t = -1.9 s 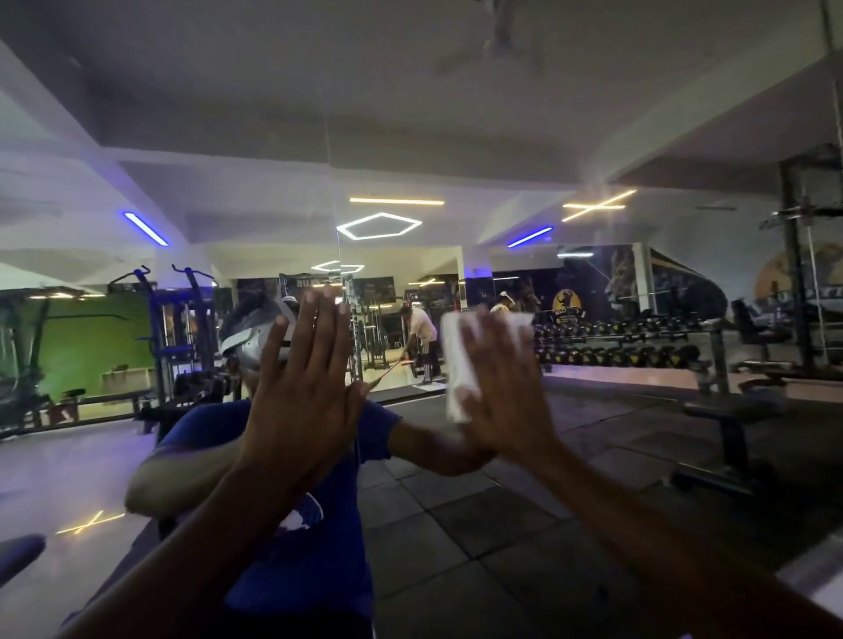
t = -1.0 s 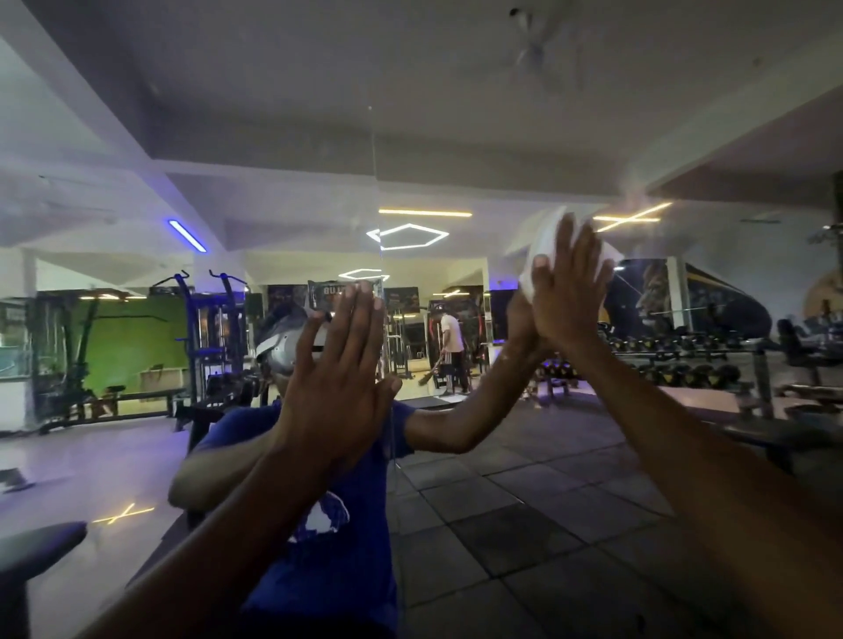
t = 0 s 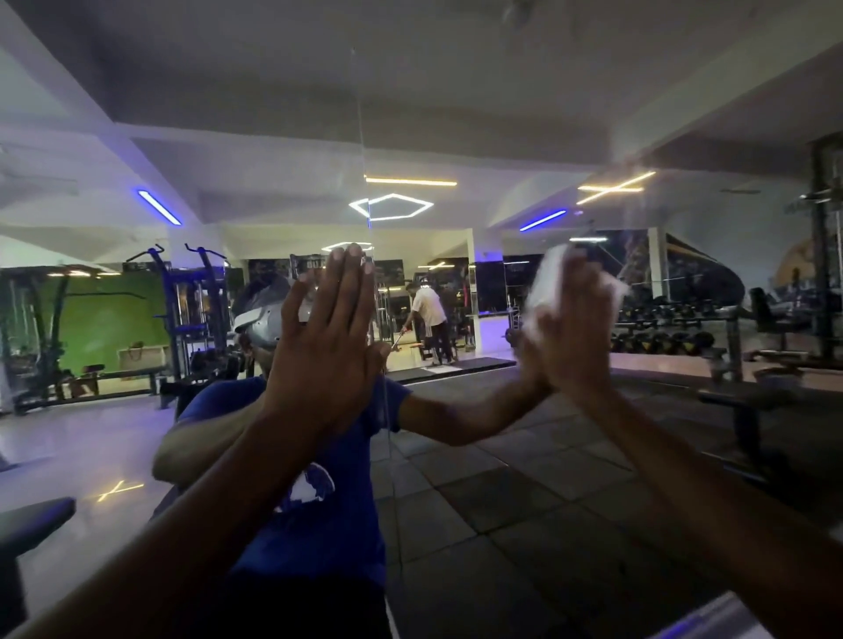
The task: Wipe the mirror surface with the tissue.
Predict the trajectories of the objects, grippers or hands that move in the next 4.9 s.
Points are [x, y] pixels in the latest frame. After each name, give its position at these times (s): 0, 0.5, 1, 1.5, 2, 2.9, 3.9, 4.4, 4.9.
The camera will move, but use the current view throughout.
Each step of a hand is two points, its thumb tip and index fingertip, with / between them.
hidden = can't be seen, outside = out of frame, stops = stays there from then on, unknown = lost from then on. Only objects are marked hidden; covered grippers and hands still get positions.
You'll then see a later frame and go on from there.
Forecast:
folded white tissue: [574, 298] [562, 307] [521, 352] [377, 355] [184, 372] outside [7, 495] [60, 502] [513, 487]
left hand: [388, 332]/[363, 262] [385, 332]/[362, 265] [372, 361]/[356, 292] [270, 362]/[264, 292] outside outside outside outside [306, 542]/[283, 466]
right hand: [533, 313]/[568, 265] [524, 311]/[561, 270] [488, 337]/[529, 299] [322, 385]/[339, 310] [136, 433]/[91, 351] outside outside outside [473, 495]/[526, 456]

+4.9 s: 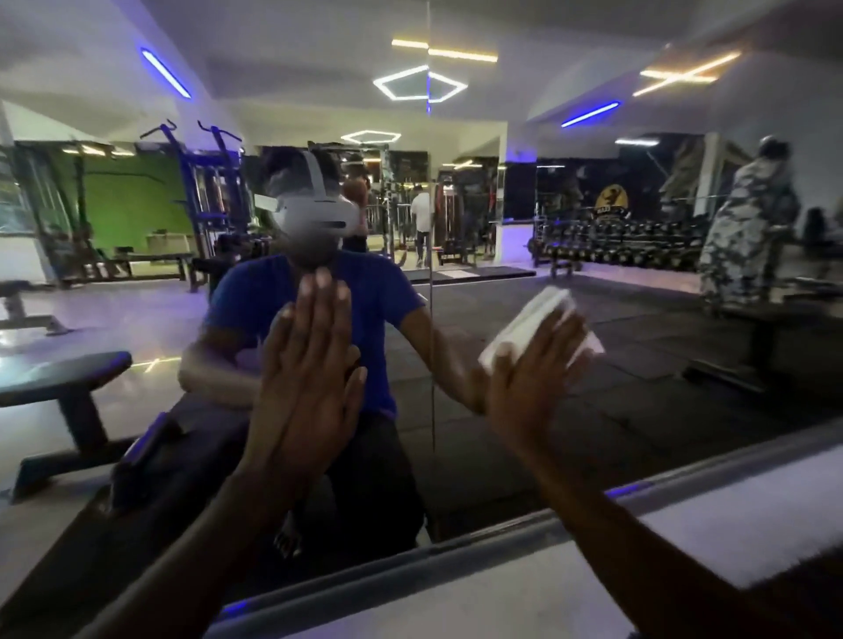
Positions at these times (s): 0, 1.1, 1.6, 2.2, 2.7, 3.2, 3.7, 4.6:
folded white tissue: [541, 337] [503, 322] [566, 254] [582, 152] [524, 381] [531, 460] [498, 489] [598, 248]
left hand: [354, 356]/[333, 287] [404, 308]/[370, 237] [409, 269]/[377, 195] [418, 265]/[380, 198] [360, 371]/[343, 303] [350, 422]/[329, 364] [357, 461]/[335, 397] [354, 195]/[323, 108]
right hand: [503, 341]/[558, 313] [457, 333]/[493, 276] [547, 215]/[601, 217] [569, 93]/[627, 110] [514, 352]/[563, 362] [529, 434]/[561, 458] [486, 468]/[528, 476] [575, 229]/[626, 221]

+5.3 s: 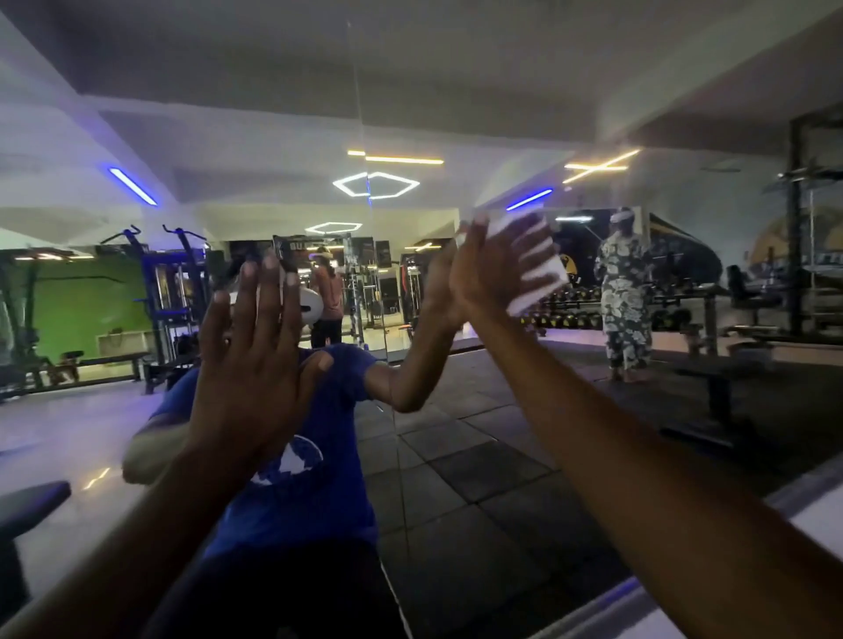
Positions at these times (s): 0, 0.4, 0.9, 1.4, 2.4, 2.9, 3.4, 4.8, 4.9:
folded white tissue: [514, 264] [520, 348] [519, 332] [511, 335] [515, 274] [195, 243] [170, 252] [136, 387] [12, 469]
left hand: [323, 345]/[284, 273] [324, 344]/[285, 274] [328, 342]/[284, 271] [329, 344]/[285, 272] [301, 347]/[283, 276] outside outside outside outside
right hand: [486, 218]/[537, 220] [486, 351]/[506, 307] [482, 335]/[501, 289] [474, 339]/[494, 290] [482, 281]/[511, 235] [157, 283]/[123, 194] [114, 279]/[113, 191] [49, 412]/[116, 323] outside

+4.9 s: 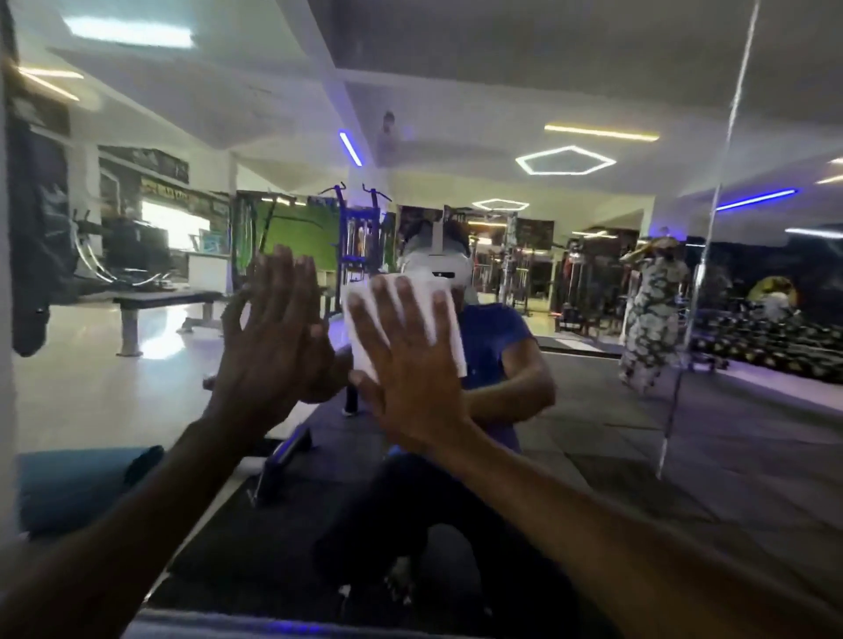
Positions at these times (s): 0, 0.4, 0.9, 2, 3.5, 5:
folded white tissue: [403, 329] [559, 393] [585, 512] [377, 578] [254, 307] [302, 93]
left hand: [313, 319]/[298, 263] [345, 384]/[307, 329] [392, 520]/[356, 462] outside/[132, 553] outside [88, 137]/[63, 64]
right hand: [355, 359]/[361, 289] [511, 397]/[560, 345] [535, 519]/[584, 472] [310, 589]/[372, 539] [209, 305]/[260, 255] [263, 119]/[266, 34]

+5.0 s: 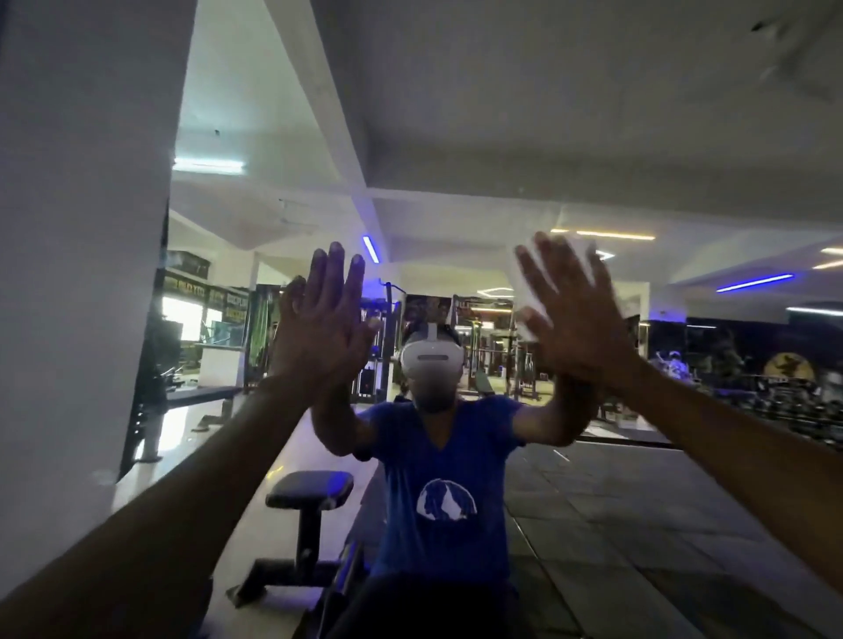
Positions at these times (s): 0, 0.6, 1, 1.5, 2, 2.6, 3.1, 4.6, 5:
folded white tissue: [560, 287] [628, 306] [532, 305] [459, 209] [476, 191] [580, 267] [626, 325] [671, 423] outside
left hand: [371, 319]/[354, 263] [416, 315]/[397, 261] [404, 294]/[393, 250] [401, 273]/[383, 219] [402, 277]/[380, 219] [486, 302]/[474, 246] [494, 313]/[477, 260] [479, 448]/[454, 385] [515, 463]/[484, 400]
right hand: [520, 304]/[528, 244] [590, 298]/[633, 248] [498, 326]/[504, 268] [427, 240]/[426, 189] [423, 206]/[442, 151] [537, 283]/[549, 224] [569, 344]/[595, 288] [610, 423]/[656, 376] [803, 420]/[840, 387]

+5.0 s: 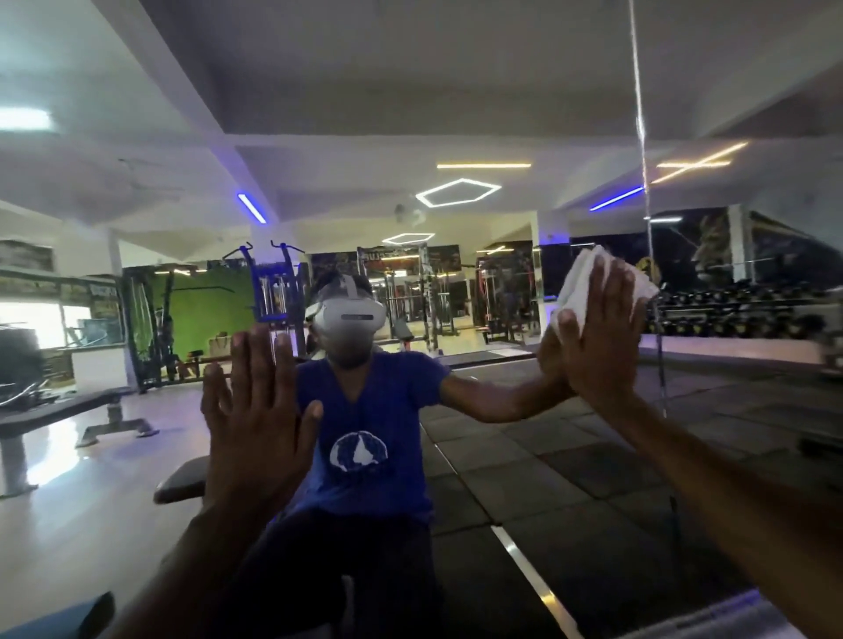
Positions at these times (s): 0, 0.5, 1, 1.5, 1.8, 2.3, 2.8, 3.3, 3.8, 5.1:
folded white tissue: [603, 295] [534, 312] [548, 380] [468, 488] outside [234, 595] [151, 512] [98, 465] outside [151, 190]
left hand: [316, 398]/[272, 339] [300, 441]/[270, 373] [291, 518]/[278, 445] [168, 628]/[171, 535] outside/[141, 589] outside outside outside outside outside
right hand: [569, 298]/[603, 264] [496, 322]/[542, 274] [510, 386]/[547, 339] [432, 506]/[458, 445] outside/[245, 636] [181, 630]/[201, 543] [103, 559]/[100, 472] [56, 510]/[35, 431] outside [84, 196]/[151, 133]

